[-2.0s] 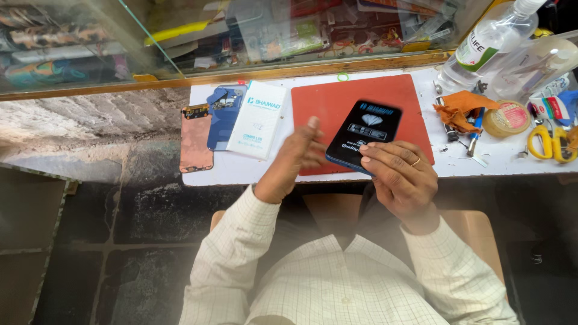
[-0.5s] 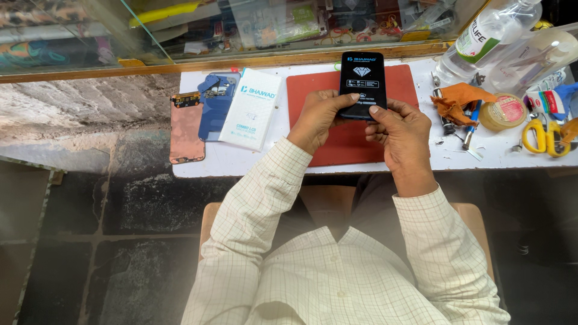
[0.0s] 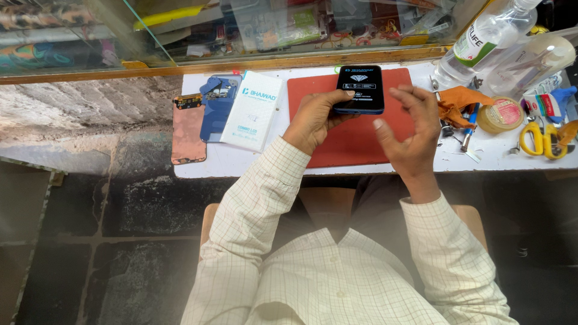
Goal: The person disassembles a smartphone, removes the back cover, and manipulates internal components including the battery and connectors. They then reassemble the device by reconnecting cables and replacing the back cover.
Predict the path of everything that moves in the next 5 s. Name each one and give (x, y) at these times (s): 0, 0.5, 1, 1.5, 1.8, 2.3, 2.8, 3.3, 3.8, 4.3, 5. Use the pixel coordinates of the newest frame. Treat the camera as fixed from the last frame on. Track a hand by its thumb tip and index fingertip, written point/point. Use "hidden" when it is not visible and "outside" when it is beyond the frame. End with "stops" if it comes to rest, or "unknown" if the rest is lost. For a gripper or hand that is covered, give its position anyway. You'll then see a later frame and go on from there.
blue smartphone with open back: (359, 90) (362, 100) (367, 99) (367, 93) (369, 88) (370, 72) (371, 69) (375, 68) (375, 65) (376, 65) (372, 67)
left hand: (346, 92)/(350, 96) (350, 90)/(361, 103) (336, 71)/(337, 74) (363, 67)/(367, 66) (358, 55)/(370, 61) (354, 45)/(360, 35) (374, 51)/(366, 38) (352, 41)/(352, 21) (363, 37)/(362, 23) (357, 42)/(355, 39) (359, 39)/(365, 28)
right hand: (378, 123)/(394, 97) (371, 112)/(375, 102) (387, 89)/(393, 75) (388, 83)/(393, 67) (390, 76)/(397, 61) (391, 41)/(404, 20) (391, 42)/(400, 29) (396, 39)/(405, 27) (396, 37)/(406, 26) (400, 33)/(408, 23) (395, 36)/(403, 24)

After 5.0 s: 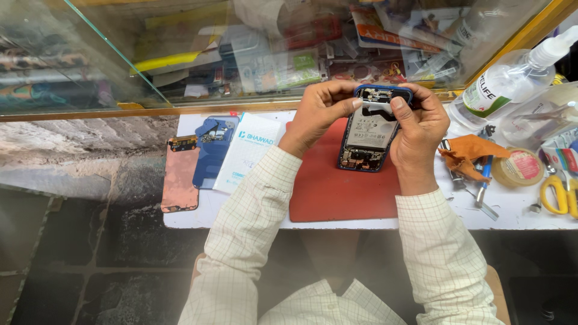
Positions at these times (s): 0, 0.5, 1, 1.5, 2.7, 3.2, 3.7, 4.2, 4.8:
blue smartphone with open back: (371, 128) (370, 131) (370, 133) (373, 130) (341, 186) stops
left hand: (358, 100)/(365, 87) (357, 106)/(361, 96) (358, 107)/(362, 100) (369, 118)/(373, 104) (366, 202)/(367, 165) (360, 220)/(369, 165) (360, 218)/(361, 169) (374, 196)/(367, 186) (355, 186)/(371, 169)
right hand: (396, 100)/(405, 87) (391, 105)/(400, 91) (391, 107)/(401, 93) (404, 106)/(415, 96) (384, 186)/(387, 170) (379, 183)/(379, 167) (380, 183)/(379, 171) (387, 178)/(383, 169) (387, 176)/(381, 169)

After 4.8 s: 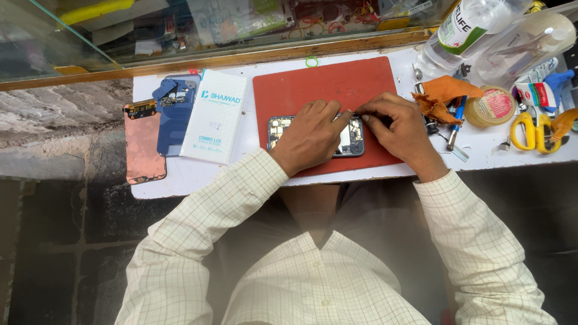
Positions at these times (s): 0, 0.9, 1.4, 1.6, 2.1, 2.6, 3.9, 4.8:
left hand: (335, 132)/(349, 112) (341, 113)/(339, 112) (334, 124)/(348, 112) (340, 138)/(352, 131) (337, 135)/(354, 126) (331, 133)/(345, 115) (368, 156)/(380, 116) (349, 128)/(346, 113)
right hand: (366, 118)/(360, 111) (365, 117)/(361, 112) (367, 119)/(360, 113) (365, 120)/(358, 113) (366, 121)/(359, 114) (365, 119)/(359, 114) (357, 116)/(362, 106) (353, 118)/(354, 111)

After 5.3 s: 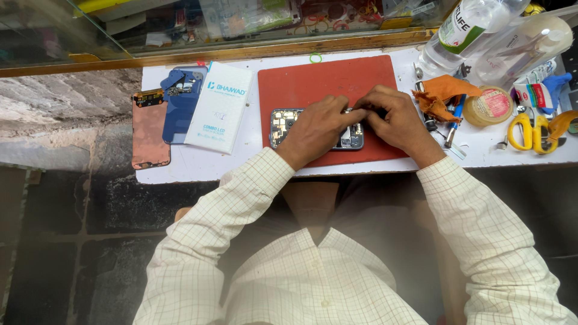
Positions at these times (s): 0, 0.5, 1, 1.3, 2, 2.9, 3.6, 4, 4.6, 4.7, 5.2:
left hand: (346, 121)/(362, 112) (353, 131)/(346, 113) (355, 111)/(360, 94) (341, 106)/(342, 104) (346, 125)/(338, 121) (339, 120)/(352, 108) (337, 123)/(345, 114) (339, 124)/(347, 113) (334, 125)/(344, 111) (326, 118)/(336, 105) (293, 126)/(277, 113)
right hand: (367, 112)/(360, 107) (363, 112)/(360, 106) (359, 112)/(362, 102) (358, 112)/(361, 107) (365, 116)/(359, 111) (365, 117)/(361, 109) (369, 113)/(362, 110) (369, 117)/(362, 112) (367, 117)/(361, 110) (366, 116)/(360, 107) (361, 153)/(358, 109)

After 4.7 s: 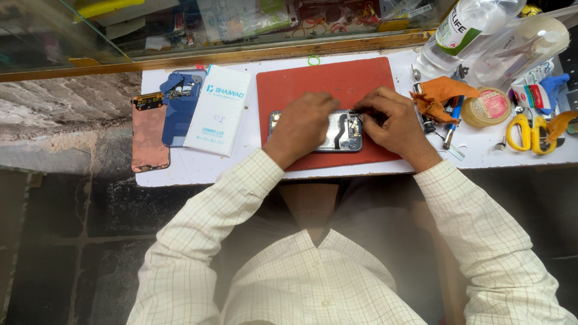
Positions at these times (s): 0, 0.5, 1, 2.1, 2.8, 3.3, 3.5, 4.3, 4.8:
blue smartphone with open back: (315, 131) (320, 128) (324, 127) (337, 130) (328, 211) (342, 101) (339, 81) (338, 50) (339, 47)
left hand: (325, 117)/(335, 104) (293, 126)/(276, 113) (284, 118)/(276, 107) (287, 130)/(284, 124) (322, 179)/(333, 183) (338, 74)/(341, 60) (314, 37)/(334, 43) (321, 23)/(330, 12) (324, 18)/(326, 14)
right hand: (366, 116)/(360, 107) (360, 153)/(357, 108) (360, 151)/(368, 105) (373, 134)/(379, 111) (349, 186)/(348, 160) (354, 66)/(366, 40) (353, 46)/(365, 23) (351, 15)/outside (350, 13)/outside

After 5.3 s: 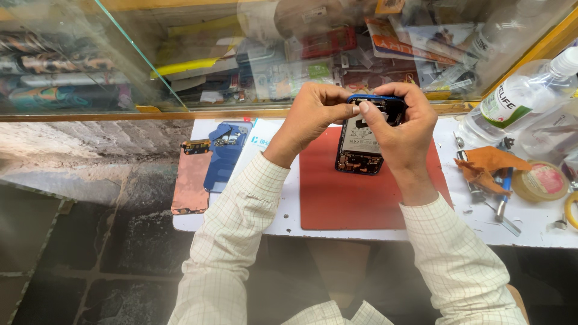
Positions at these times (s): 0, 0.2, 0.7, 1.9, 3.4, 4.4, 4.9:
left hand: (355, 109)/(360, 103) (357, 109)/(363, 103) (342, 107)/(364, 100) (338, 102)/(354, 93) (350, 108)/(357, 93) (347, 109)/(356, 91) (343, 109)/(352, 93)
right hand: (364, 105)/(378, 94) (357, 101)/(373, 93) (356, 97)/(373, 92) (368, 113)/(360, 102) (352, 121)/(357, 119) (349, 115)/(357, 105) (350, 115)/(359, 113)

